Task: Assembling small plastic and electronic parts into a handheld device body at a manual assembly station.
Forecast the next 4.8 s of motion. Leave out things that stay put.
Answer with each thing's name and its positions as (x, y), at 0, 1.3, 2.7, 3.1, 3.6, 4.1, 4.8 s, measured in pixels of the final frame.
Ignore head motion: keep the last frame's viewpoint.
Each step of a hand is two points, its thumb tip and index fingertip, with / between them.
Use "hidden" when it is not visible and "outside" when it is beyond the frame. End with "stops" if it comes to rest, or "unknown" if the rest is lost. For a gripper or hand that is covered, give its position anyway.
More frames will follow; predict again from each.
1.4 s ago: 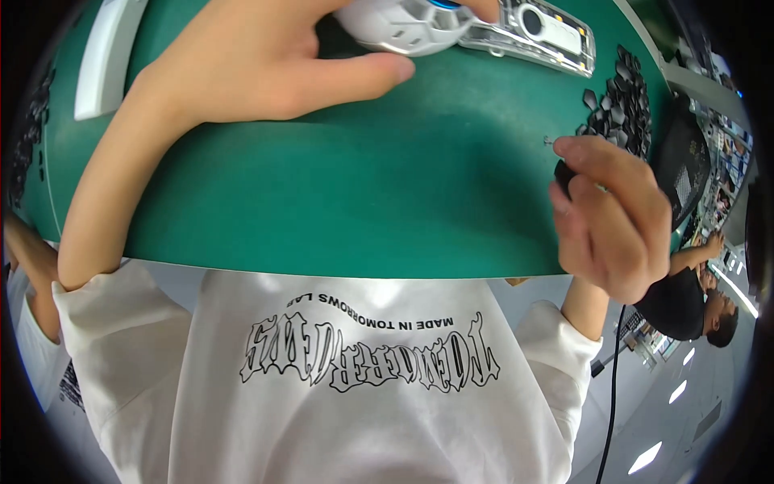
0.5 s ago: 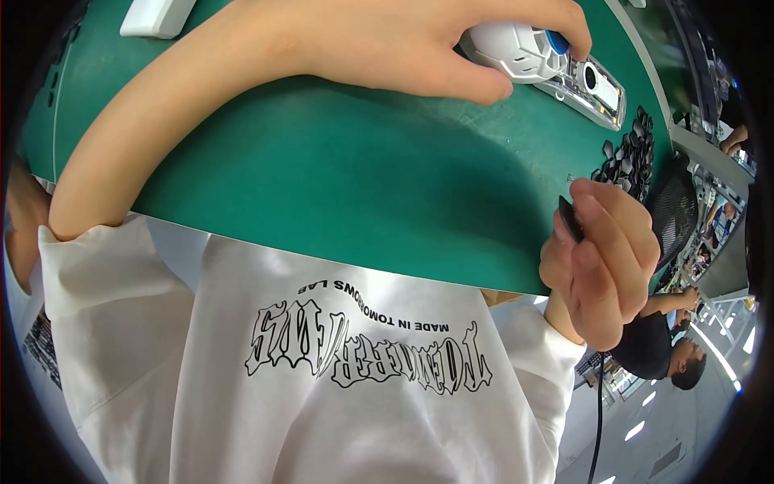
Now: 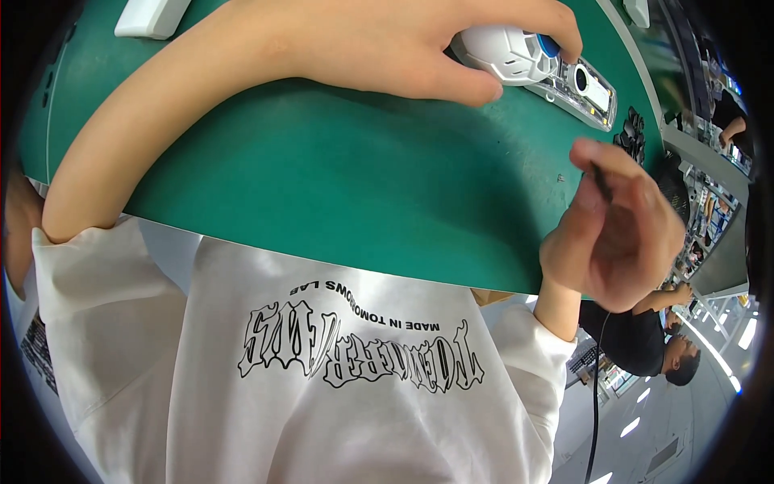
white handheld fan with blue cap: (538, 70) (515, 42) (502, 50) (500, 66) (522, 62) (515, 63) (500, 77)
black pentagon plastic piece: (601, 183) (501, 63) hidden hidden hidden hidden hidden
black pentagon plastic piece: hidden hidden (603, 199) (586, 184) (516, 67) (502, 56) hidden
left hand: (469, 78)/(558, 42) (479, 83)/(559, 26) (452, 15)/outside (410, 23)/outside (478, 64)/(563, 8) (481, 40)/outside (463, 30)/outside
right hand: (576, 176)/(596, 174) (510, 78)/(529, 76) (596, 205)/(606, 189) (586, 195)/(594, 192) (527, 72)/(546, 67) (513, 60)/(533, 53) (478, 46)/(532, 43)

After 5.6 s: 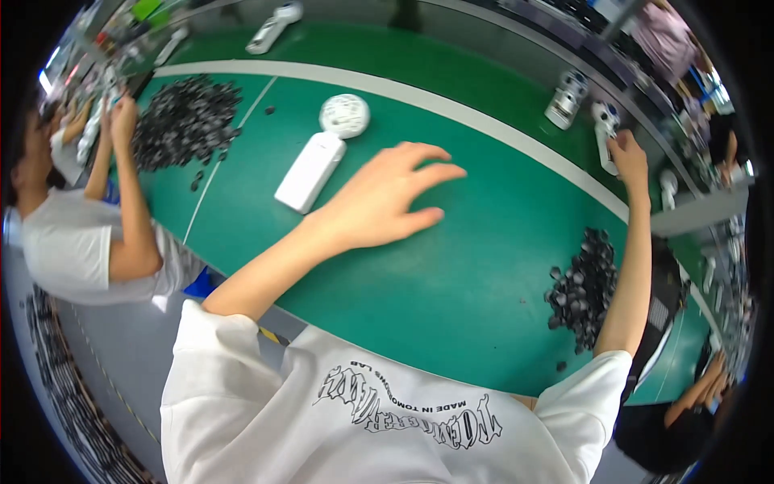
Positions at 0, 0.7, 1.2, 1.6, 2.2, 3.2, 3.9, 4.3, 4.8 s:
white handheld fan with blue cap: (322, 151) (330, 146) (442, 174) (452, 197) (488, 235) (482, 255) (504, 248) (494, 236) (515, 246)
black pentagon plastic piece: hidden (569, 273) (585, 269) (569, 308) (523, 233) (522, 244) hidden hidden hidden
black pentagon plastic piece: hidden hidden hidden hidden hidden hidden hidden (581, 302) (573, 322)
left hand: (417, 210)/(445, 165) (341, 147)/(348, 101) (454, 191)/(475, 137) (455, 207)/(462, 153) (478, 242)/(491, 196) (508, 242)/(536, 203) (487, 244)/(538, 225) (467, 224)/(522, 211) (485, 232)/(543, 211)
right hand: (599, 138)/(612, 135) (574, 285)/(577, 268) (586, 271)/(595, 264) (564, 313)/(568, 315) (530, 245)/(536, 235) (523, 244)/(540, 234) (591, 302)/(597, 288) (581, 313)/(587, 300) (566, 322)/(581, 321)

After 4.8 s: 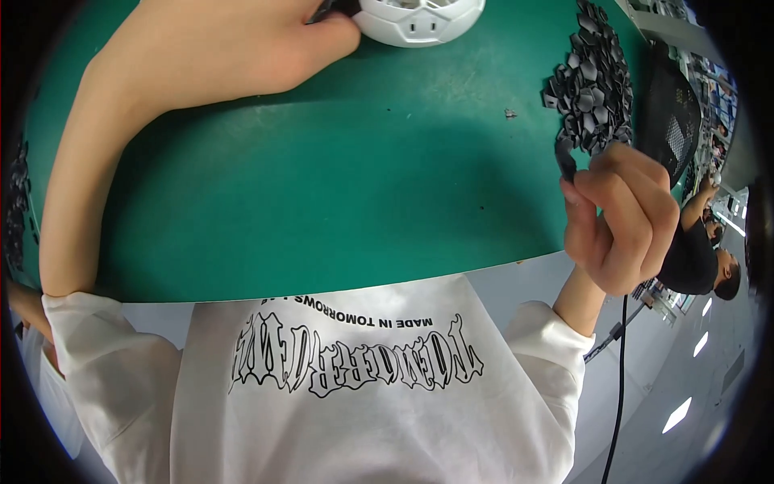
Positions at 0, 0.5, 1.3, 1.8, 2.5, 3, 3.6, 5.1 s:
white handheld fan with blue cap: (399, 18) (453, 7) (495, 29) (465, 14) (387, 19) (375, 30) (426, 21) (451, 11)
black pentagon plastic piece: (565, 159) (531, 96) (503, 56) (470, 48) (404, 49) hidden hidden hidden
black pentagon plastic piece: hidden hidden hidden hidden hidden (549, 82) (516, 63) (444, 45)
left hand: (316, 14)/outside outside (424, 31)/outside (482, 78)/outside (387, 73)/outside (339, 72)/outside (381, 85)/outside (423, 86)/(515, 25)
right hand: (549, 154)/(585, 162) (545, 97)/(547, 78) (517, 44)/(549, 12) (453, 70)/outside (454, 55)/outside (554, 95)/(553, 77) (535, 63)/(537, 57) (472, 46)/(485, 0)

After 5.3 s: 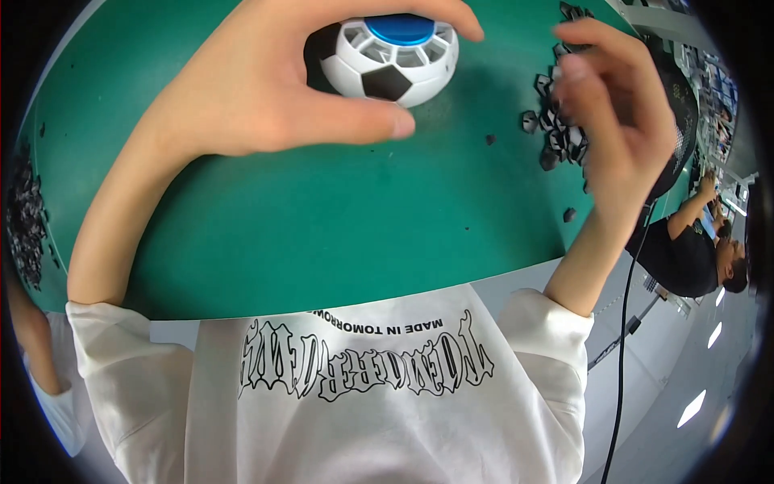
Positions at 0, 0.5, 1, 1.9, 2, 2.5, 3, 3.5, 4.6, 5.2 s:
white handheld fan with blue cap: (387, 54) (278, 37) (318, 27) (322, 20) (333, 15) (312, 16) (322, 31) (384, 105) (404, 113) outside
black pentagon plastic piece: (386, 82) (230, 41) (264, 31) hidden hidden hidden hidden hidden hidden hidden
black pentagon plastic piece: hidden (528, 84) (498, 74) (320, 50) (328, 46) (295, 50) hidden hidden hidden hidden
black pentagon plastic piece: hidden hidden hidden hidden hidden hidden (513, 107) (413, 70) hidden hidden
left hand: (396, 111)/(476, 34) (241, 80)/(303, 4) (287, 66)/outside (312, 79)/(313, 3) (323, 82)/outside (329, 76)/outside (232, 62)/outside (310, 91)/(334, 5) (337, 55)/outside unknown
right hand: (544, 71)/(545, 31) (533, 89)/(534, 66) (499, 66)/(497, 52) (317, 48)/(350, 15) (327, 50)/(373, 17) (312, 35)/(362, 6) (524, 111)/(527, 96) (460, 58)/(464, 46) (369, 65)/(405, 23) unknown

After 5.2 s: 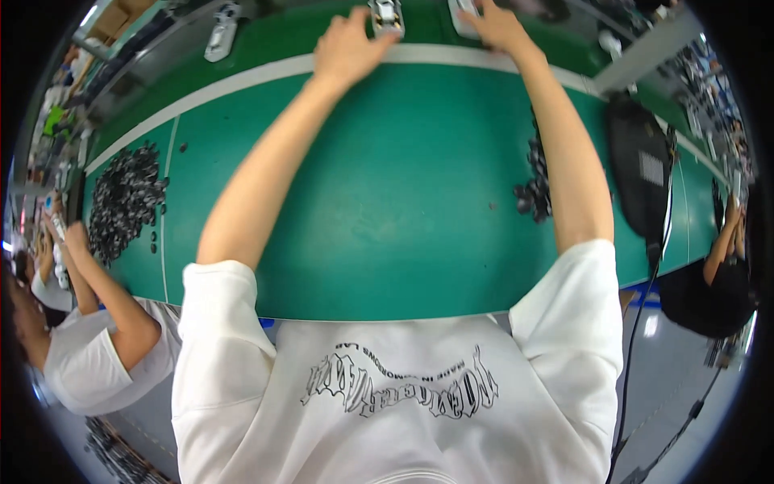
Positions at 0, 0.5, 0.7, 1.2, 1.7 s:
white handheld fan with blue cap: (386, 15) (370, 95) (361, 146) (391, 199) (408, 195)
black pentagon plastic piece: hidden (523, 190) (504, 197) (481, 171) (444, 158)
left hand: (378, 41)/(360, 20) (364, 37)/(348, 7) (357, 165)/(367, 110) (398, 181)/(412, 108) (422, 169)/(441, 104)
right hand: (461, 15)/(472, 5) (516, 191)/(510, 171) (516, 200)/(511, 182) (488, 170)/(490, 164) (447, 152)/(456, 130)

